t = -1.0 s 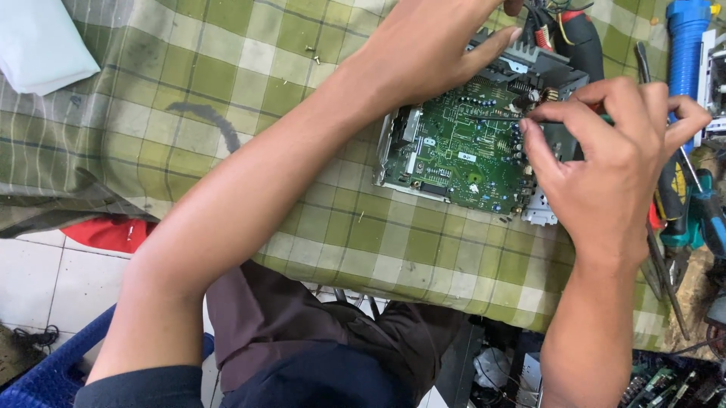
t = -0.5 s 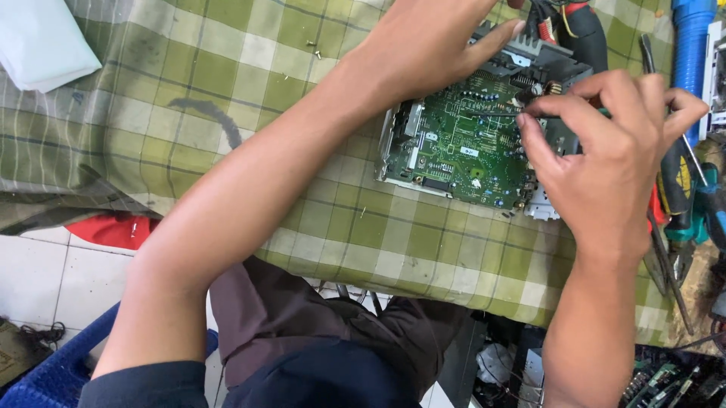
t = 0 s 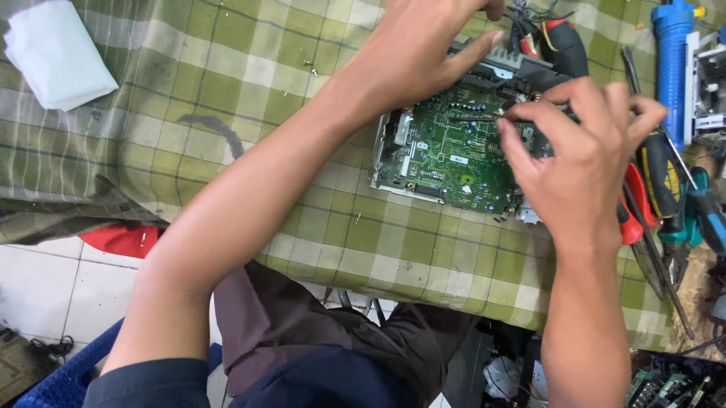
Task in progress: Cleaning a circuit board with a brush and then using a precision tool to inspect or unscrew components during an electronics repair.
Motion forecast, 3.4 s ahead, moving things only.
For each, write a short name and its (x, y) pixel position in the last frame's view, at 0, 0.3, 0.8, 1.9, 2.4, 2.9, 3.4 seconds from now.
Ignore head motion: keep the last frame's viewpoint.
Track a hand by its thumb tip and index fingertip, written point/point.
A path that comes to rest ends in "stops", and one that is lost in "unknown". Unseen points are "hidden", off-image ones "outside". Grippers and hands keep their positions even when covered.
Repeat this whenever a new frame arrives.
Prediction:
thin precision screwdriver: (488, 118) (494, 118) (496, 123) (486, 137) (489, 142) (500, 140) (518, 148)
left hand: (496, 38)/(490, 19) (502, 22)/(502, 10) (497, 17)/(500, 3) (497, 21)/(496, 9) (502, 19)/(500, 6) (498, 20)/(501, 7) (497, 22)/(497, 8)
right hand: (499, 116)/(516, 110) (507, 113)/(523, 112) (510, 119)/(525, 117) (500, 133)/(516, 129) (499, 138)/(517, 128) (512, 135)/(525, 132) (531, 146)/(545, 143)

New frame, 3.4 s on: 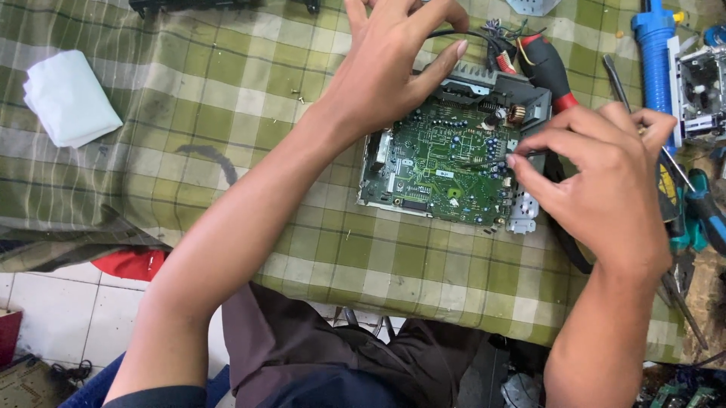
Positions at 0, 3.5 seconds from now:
right hand: (509, 159)/(522, 155) (514, 141)/(528, 143)

